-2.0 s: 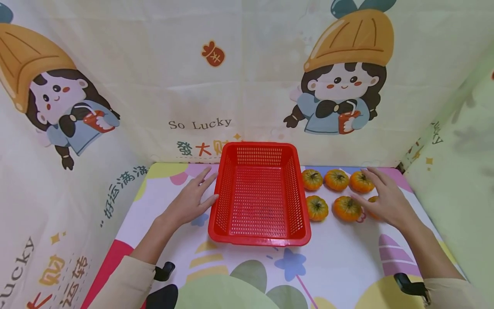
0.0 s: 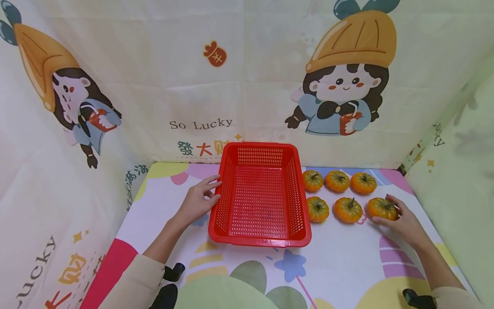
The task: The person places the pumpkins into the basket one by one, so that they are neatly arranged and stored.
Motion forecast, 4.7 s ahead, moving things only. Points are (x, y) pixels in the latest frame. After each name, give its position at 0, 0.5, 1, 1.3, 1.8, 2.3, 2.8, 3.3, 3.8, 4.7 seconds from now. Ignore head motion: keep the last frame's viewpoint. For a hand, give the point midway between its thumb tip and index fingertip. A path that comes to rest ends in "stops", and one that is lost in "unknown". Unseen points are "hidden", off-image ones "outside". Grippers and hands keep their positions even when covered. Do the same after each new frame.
small orange pumpkin: (381, 210) (381, 210) (382, 208) (382, 202) (370, 192) (348, 181) (325, 171) (304, 161) (286, 154) (256, 157)
right hand: (385, 207) (385, 207) (384, 206) (383, 201) (370, 191) (347, 179) (324, 171) (303, 160) (284, 153) (254, 158)

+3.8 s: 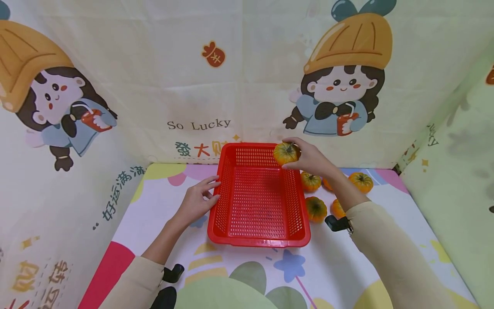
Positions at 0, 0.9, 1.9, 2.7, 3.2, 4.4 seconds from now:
small orange pumpkin: (286, 154) (255, 158) (243, 169) stops
right hand: (283, 153) (253, 158) (242, 169) (241, 170) (242, 169) (264, 145)

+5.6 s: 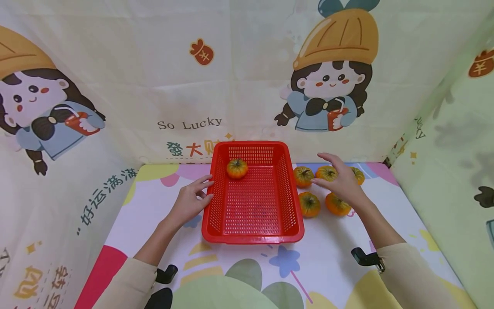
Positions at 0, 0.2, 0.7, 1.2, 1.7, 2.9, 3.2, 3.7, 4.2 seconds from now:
small orange pumpkin: (338, 203) (338, 203) (338, 203) (337, 203) (337, 203) (341, 189) (336, 183) (319, 173) (298, 165)
right hand: (316, 167) (327, 175) (338, 191) (336, 199) (335, 202) (339, 189) (334, 182) (317, 173) (295, 167)

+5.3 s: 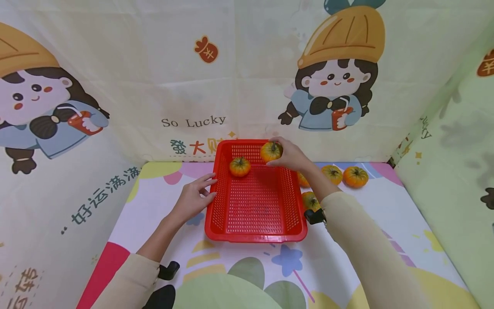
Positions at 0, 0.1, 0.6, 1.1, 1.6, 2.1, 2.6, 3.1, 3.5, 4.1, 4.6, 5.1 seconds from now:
small orange pumpkin: (271, 153) (269, 152) (264, 155) (262, 164) (262, 166) stops
right hand: (268, 152) (266, 151) (263, 153) (261, 163) (261, 165) (261, 166) (262, 164) (266, 152) (273, 144) (300, 163) (310, 191) (309, 201)

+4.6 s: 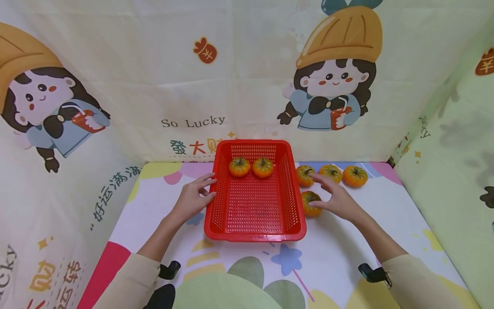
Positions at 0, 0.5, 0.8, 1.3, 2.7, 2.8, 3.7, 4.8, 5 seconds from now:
small orange pumpkin: (310, 203) (310, 203) (311, 203) (311, 203) (315, 184) (312, 182) (279, 169) (249, 170) (246, 174)
right hand: (310, 190) (309, 201) (309, 204) (308, 204) (313, 186) (311, 184) (276, 170) (247, 172) (243, 176)

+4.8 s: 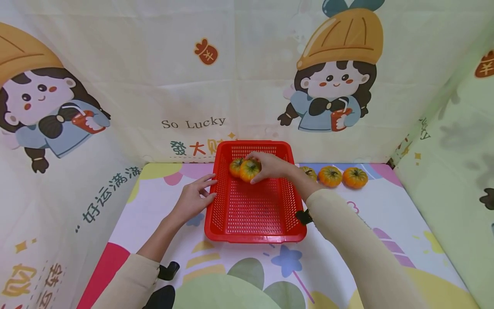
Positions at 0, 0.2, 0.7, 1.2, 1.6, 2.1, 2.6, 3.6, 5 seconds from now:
small orange pumpkin: (249, 171) (246, 174) (243, 182) (241, 187) stops
right hand: (247, 172) (243, 177) (238, 183) (237, 187) (236, 189) (235, 189) (235, 189) (243, 183) (304, 169)

